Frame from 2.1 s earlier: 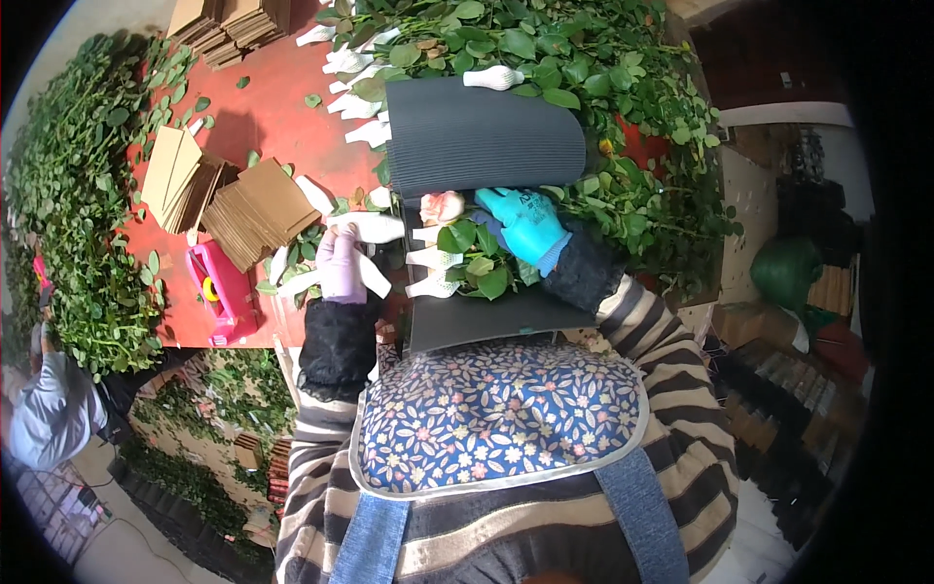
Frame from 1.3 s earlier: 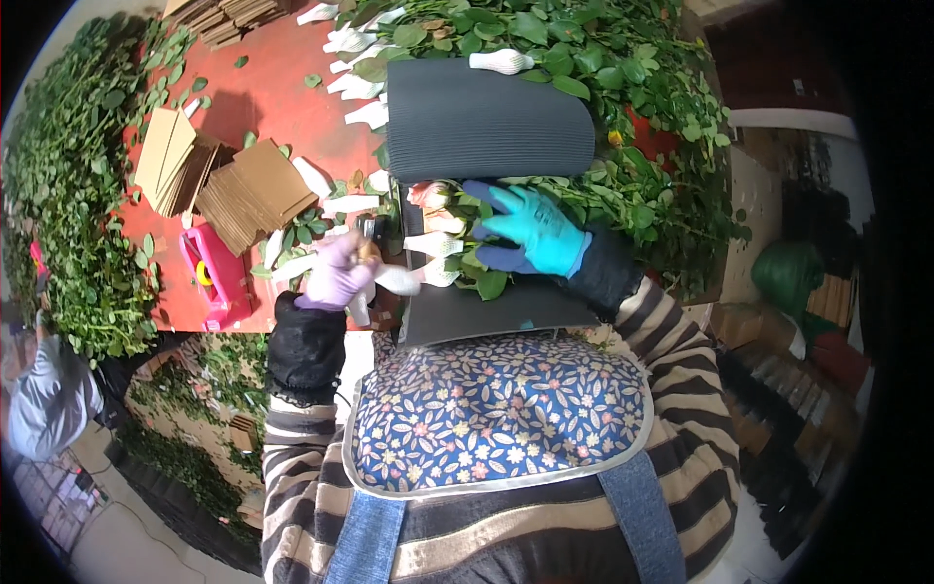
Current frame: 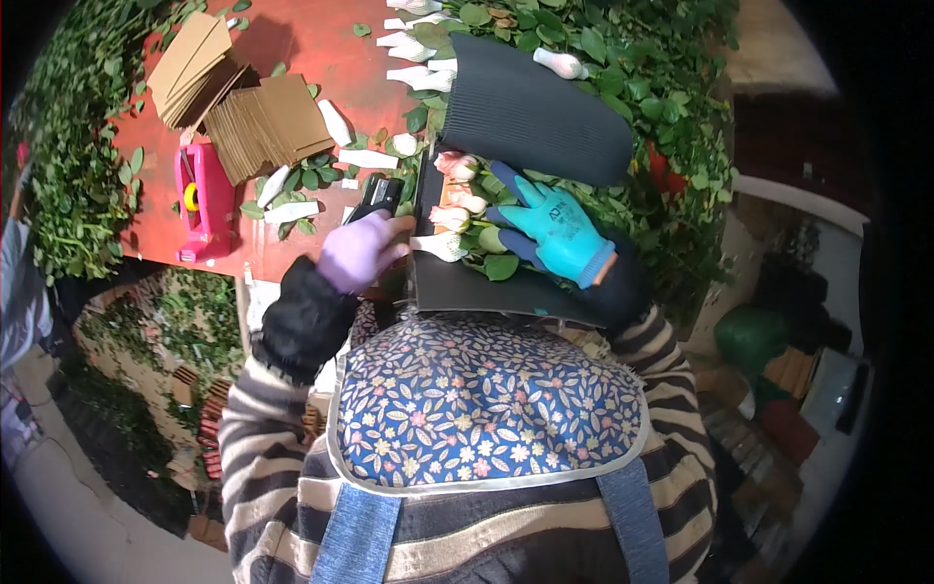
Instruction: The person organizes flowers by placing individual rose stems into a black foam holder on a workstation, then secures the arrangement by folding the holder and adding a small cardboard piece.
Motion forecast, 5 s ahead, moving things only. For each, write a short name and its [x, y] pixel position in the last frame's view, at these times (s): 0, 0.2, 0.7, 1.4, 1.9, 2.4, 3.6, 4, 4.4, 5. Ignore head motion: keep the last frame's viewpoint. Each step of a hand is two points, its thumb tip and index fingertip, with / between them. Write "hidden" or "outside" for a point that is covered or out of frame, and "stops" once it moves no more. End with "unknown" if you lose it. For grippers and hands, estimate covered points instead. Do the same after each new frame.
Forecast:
white mesh bud sleeve: [439, 247] [439, 246] [404, 235] hidden hidden hidden hidden hidden hidden hidden
left hand: [403, 247]/[412, 223] [421, 248]/[417, 244] [380, 241]/[377, 236] [417, 242]/[425, 233] [417, 241]/[429, 235] [405, 212]/[419, 197] [435, 269]/[461, 269] [452, 251]/[466, 242] [454, 250]/[467, 239] [449, 233]/[471, 217]
right hand: [508, 234]/[501, 216] [513, 241]/[499, 216] [502, 256]/[497, 252] [495, 252]/[506, 249] [495, 251]/[499, 243] [500, 229]/[508, 226] [494, 243]/[496, 236] [498, 228]/[509, 212] [498, 215]/[496, 204] [491, 193]/[503, 179]

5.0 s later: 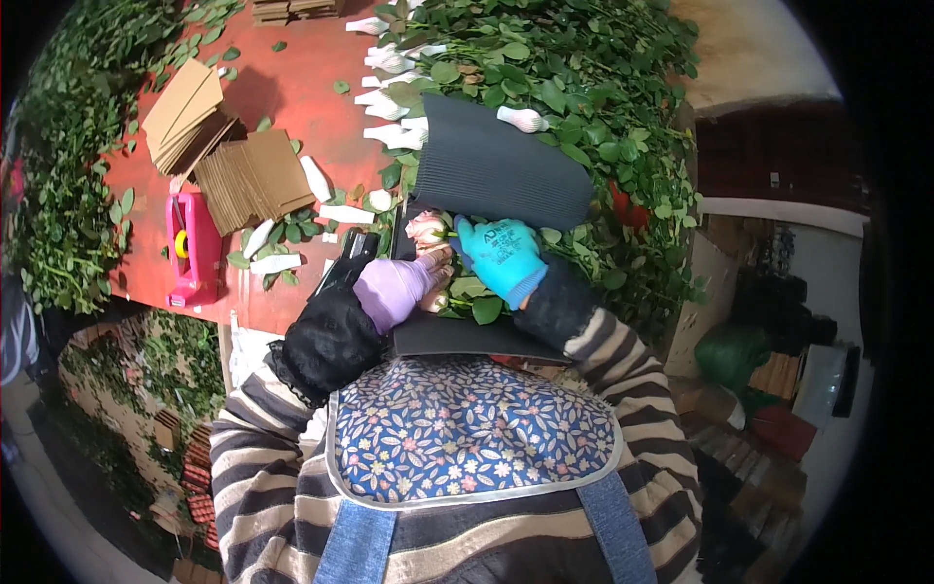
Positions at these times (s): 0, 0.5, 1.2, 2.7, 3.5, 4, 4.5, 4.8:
bunch of pink roses: [450, 264] [451, 269] [437, 273] [446, 272] [455, 280] [456, 272] [451, 280] [452, 287]
right hand: [462, 244]/[473, 230] [477, 263]/[469, 237] [472, 259]/[463, 230] [467, 319]/[458, 294] [480, 329]/[474, 318] [488, 251]/[474, 221] [476, 243]/[460, 217] [470, 251]/[458, 225]

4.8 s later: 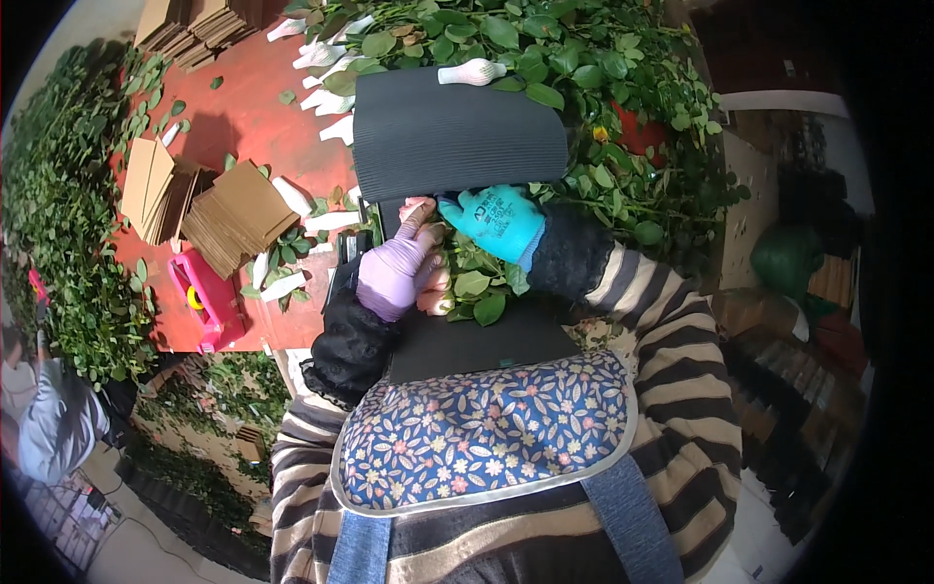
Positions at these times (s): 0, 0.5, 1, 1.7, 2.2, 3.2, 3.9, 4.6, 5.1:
bunch of pink roses: [455, 260] [455, 270] [441, 251] [453, 244] [446, 240] [436, 237] [445, 241] [441, 238] [453, 233]
left hand: [431, 259]/[441, 231] [435, 262]/[446, 236] [406, 290]/[418, 256] [402, 249]/[401, 197] [392, 250]/[396, 202] [389, 245]/[396, 202] [409, 251]/[411, 199] [353, 275]/[355, 255] [397, 263]/[407, 240]
right hand: [466, 216]/[445, 193] [474, 226]/[459, 200] [468, 210]/[441, 183] [579, 211]/[581, 188] [574, 178]/[576, 168] [561, 170]/[558, 156] [584, 195]/[581, 175] [485, 281]/[469, 262] [472, 259]/[479, 248]

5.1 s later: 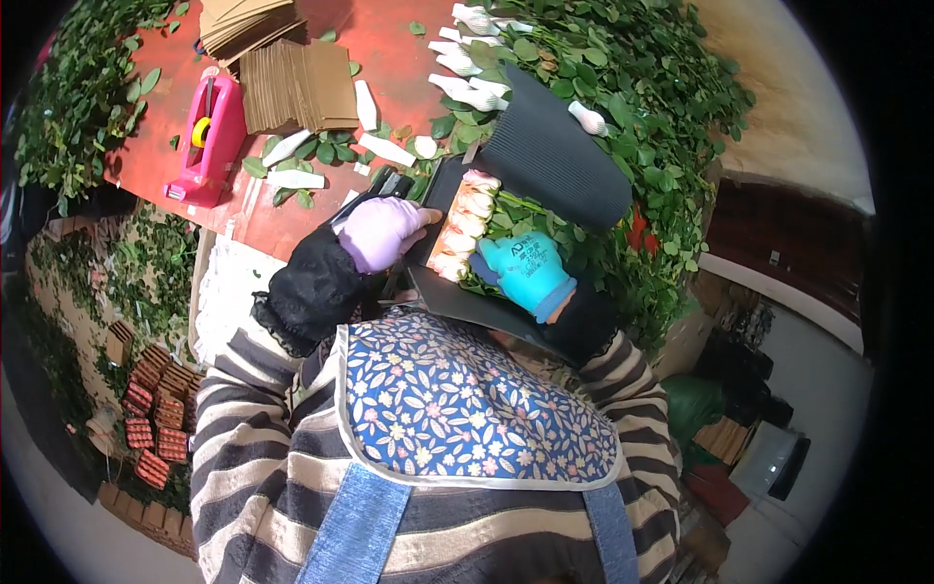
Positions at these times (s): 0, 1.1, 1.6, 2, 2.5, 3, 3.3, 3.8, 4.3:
black corrugated wrapping sheet: [555, 155] [555, 155] [555, 155] [555, 155] [555, 155] [556, 152] [542, 241] [463, 250] [467, 229]
bunch of pink roses: [479, 232] [485, 238] [472, 237] [466, 241] [461, 239] [468, 229] hidden hidden hidden
left hand: [417, 228]/[439, 213] [462, 256]/[478, 238] [441, 252]/[462, 234] [451, 252]/[474, 221] [444, 244]/[459, 219] [434, 233]/[455, 209] [433, 239]/[449, 214] [402, 229]/[428, 206] [312, 91]/[276, 64]
right hand: [483, 263]/[493, 257] [484, 265]/[487, 261] [487, 226]/[491, 218] [486, 224]/[492, 217] [474, 215]/[481, 206] [642, 187]/[634, 156] [661, 231]/[644, 190] [457, 246]/[461, 206] [462, 259]/[469, 215]

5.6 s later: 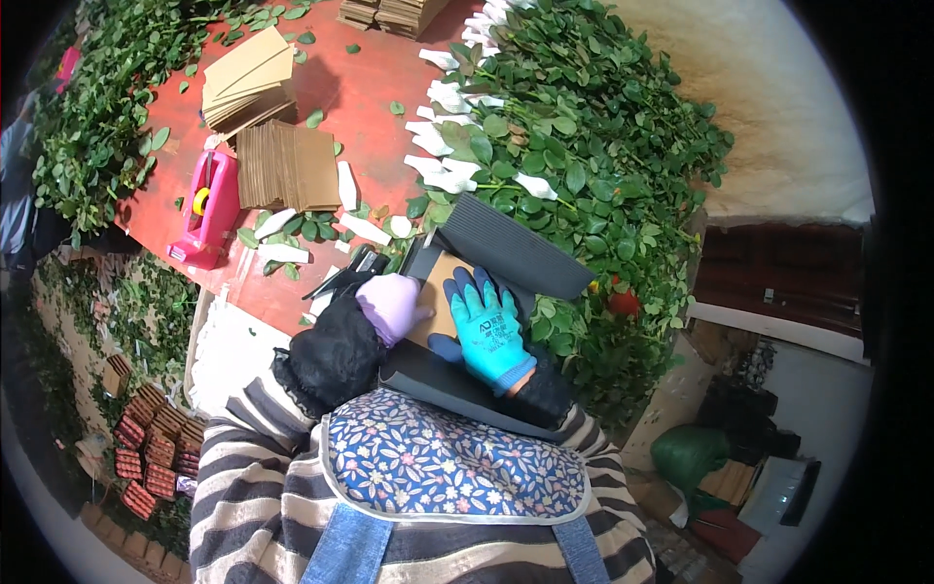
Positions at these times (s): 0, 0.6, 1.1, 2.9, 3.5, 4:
black corrugated wrapping sheet: [496, 299] [495, 309] [519, 320] stops
small brown cardboard piece: [441, 296] [439, 295] [445, 301] [444, 302] [438, 320] [453, 305]
rose with white mesh sleeve: hidden hidden hidden [685, 192] [514, 263] [432, 348]
left hand: [429, 316]/[407, 301] [412, 328]/[417, 287] [421, 290]/[431, 265] [423, 298]/[445, 283] [424, 313]/[439, 294] [426, 345]/[452, 290]
right hand: [440, 339]/[451, 284] [434, 339]/[450, 289] [444, 416]/[442, 353] [671, 261]/[676, 244] [592, 317]/[594, 293] [512, 382]/[505, 371]

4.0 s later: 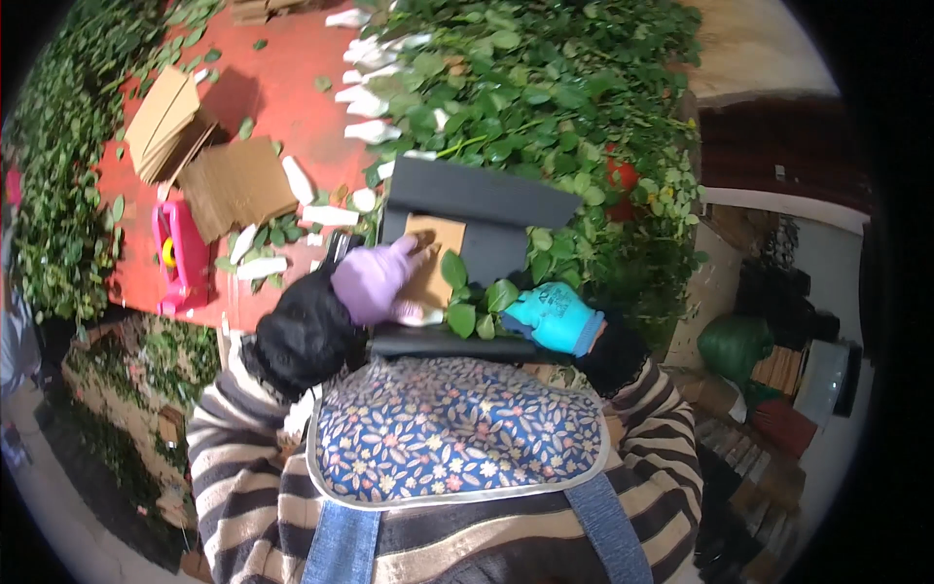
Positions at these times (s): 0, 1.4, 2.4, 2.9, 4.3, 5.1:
small brown cardboard piece: [432, 263] [440, 260] [429, 238] stops
rose with white mesh sleeve: hidden [455, 15] [435, 294] stops
rose with white mesh sleeve: [441, 118] [441, 118] [441, 118] [499, 45] hidden hidden
rose with white mesh sleeve: hidden [377, 129] [377, 129] [377, 129] [364, 159] [414, 235]
left hand: [418, 311]/[428, 247] [421, 320]/[436, 249] [418, 318]/[431, 283] [424, 317]/[434, 283] [410, 303]/[424, 288] [422, 300]/[429, 275]
right hand: [522, 322]/[512, 313] [550, 103]/[545, 72] [588, 200]/[587, 186] [610, 144]/[603, 116] [519, 160]/[510, 146] [585, 261]/[570, 248]

